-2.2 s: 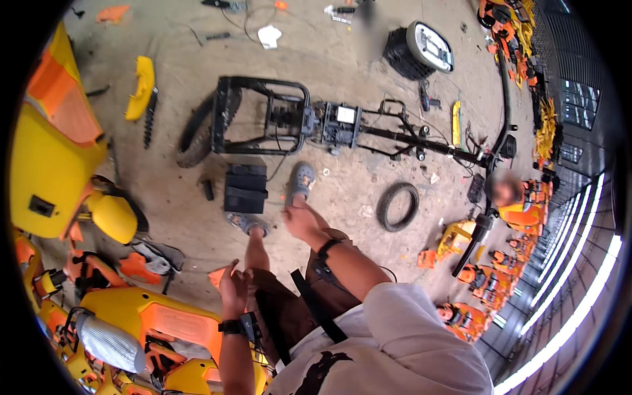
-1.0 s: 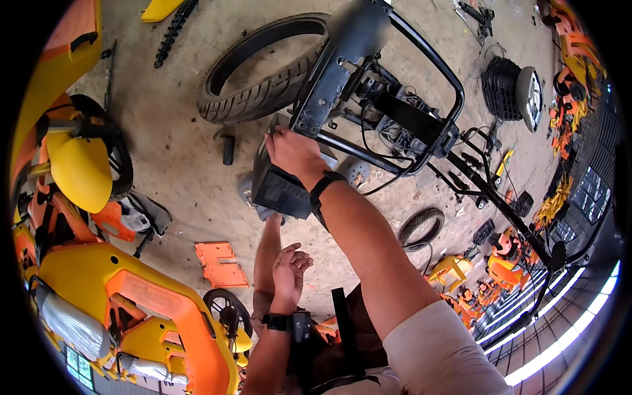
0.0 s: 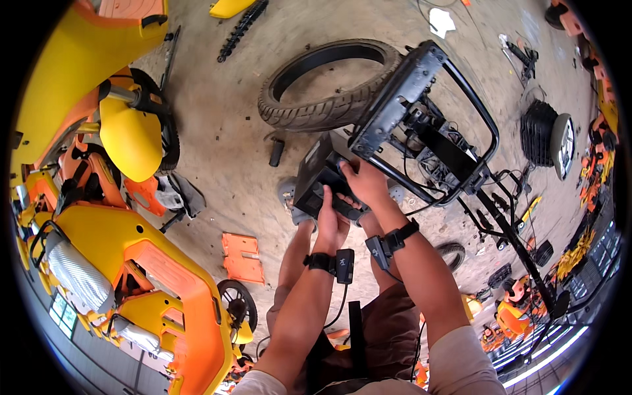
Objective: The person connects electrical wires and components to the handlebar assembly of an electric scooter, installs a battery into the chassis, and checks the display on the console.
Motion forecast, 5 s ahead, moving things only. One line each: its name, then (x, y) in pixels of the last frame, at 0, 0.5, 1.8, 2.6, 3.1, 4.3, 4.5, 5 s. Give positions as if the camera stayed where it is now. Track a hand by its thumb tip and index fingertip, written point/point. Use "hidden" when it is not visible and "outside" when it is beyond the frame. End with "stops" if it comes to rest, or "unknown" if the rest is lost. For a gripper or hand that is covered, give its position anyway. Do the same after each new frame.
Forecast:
black box-shaped scooter battery: (324, 178) (339, 195) (315, 215) (309, 221) (299, 257) (327, 282) (320, 274) (307, 206)
black power cable with plug: (418, 210) (418, 210) (403, 251) (413, 259) hidden hidden hidden (405, 218)
left hand: (324, 188)/(338, 199) (306, 200)/(318, 215) (303, 246)/(313, 262) (305, 260)/(318, 280) (333, 271)/(328, 271) (360, 283)/(347, 277) (346, 278)/(337, 281) (310, 212)/(312, 221)
right hand: (343, 164)/(350, 163) (330, 179)/(334, 181) (321, 219)/(341, 219) (325, 235)/(345, 236) (360, 254)/(352, 247) (386, 270)/(373, 257) (369, 244)/(358, 244) (333, 194)/(339, 202)

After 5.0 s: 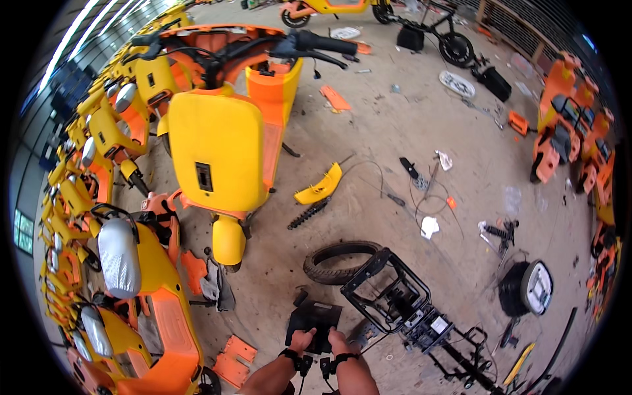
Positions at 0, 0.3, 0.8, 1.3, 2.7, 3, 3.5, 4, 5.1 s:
black box-shaped scooter battery: (313, 324) (321, 310) (319, 307) (322, 305) (295, 339) (324, 375) outside outside outside
left hand: (314, 327)/(312, 334) (324, 317)/(324, 323) (334, 319)/(328, 297) (332, 318)/(330, 301) (300, 319)/(285, 328) (319, 358)/(309, 371) outside outside outside
right hand: (332, 324)/(334, 333) (339, 312)/(340, 324) (336, 313)/(337, 321) (337, 314)/(351, 320) outside outside unknown

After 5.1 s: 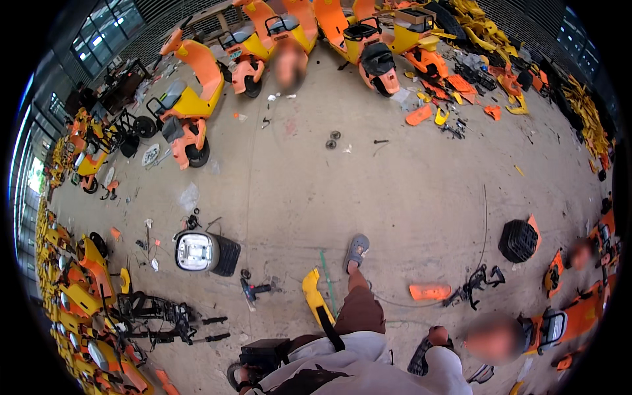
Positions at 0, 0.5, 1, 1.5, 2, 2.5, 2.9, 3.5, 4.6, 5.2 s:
black box-shaped scooter battery: (265, 356) (278, 192) (312, 51) outside (349, 8) (351, 9) (351, 11) (354, 37) hidden hidden
left hand: (244, 362)/(249, 365) (265, 194)/(265, 200) (317, 28)/(312, 32) outside (345, 2)/(340, 4) (352, 4)/(348, 5) (350, 9)/(347, 10) (356, 36)/(353, 39) (372, 116)/(374, 120) (272, 134)/(273, 138)
right hand: (432, 327)/(433, 331) (395, 154)/(394, 159) (336, 72)/(328, 81) (336, 12)/(337, 19) (338, 11)/(353, 20) (344, 12)/(359, 19) (346, 14)/(357, 18) (377, 18)/(378, 20) (323, 44)/(323, 46) (231, 98)/(232, 101)

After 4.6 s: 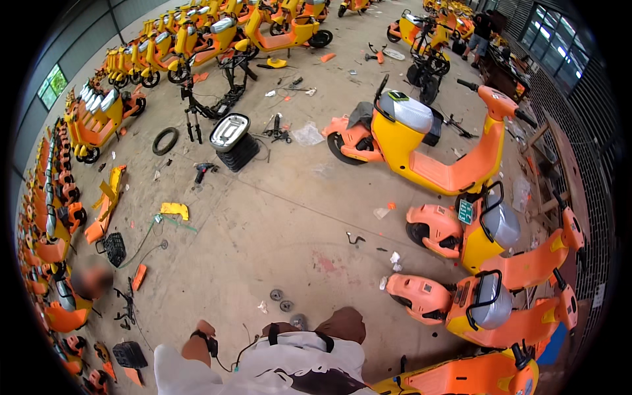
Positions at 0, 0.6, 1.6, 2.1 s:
left hand: (213, 337)/(209, 335) (232, 231)/(232, 231) (260, 86)/(261, 87) (313, 61)/(313, 63)
right hand: (376, 366)/(377, 364) (351, 202)/(351, 203) (322, 116)/(321, 121) (350, 97)/(347, 100)

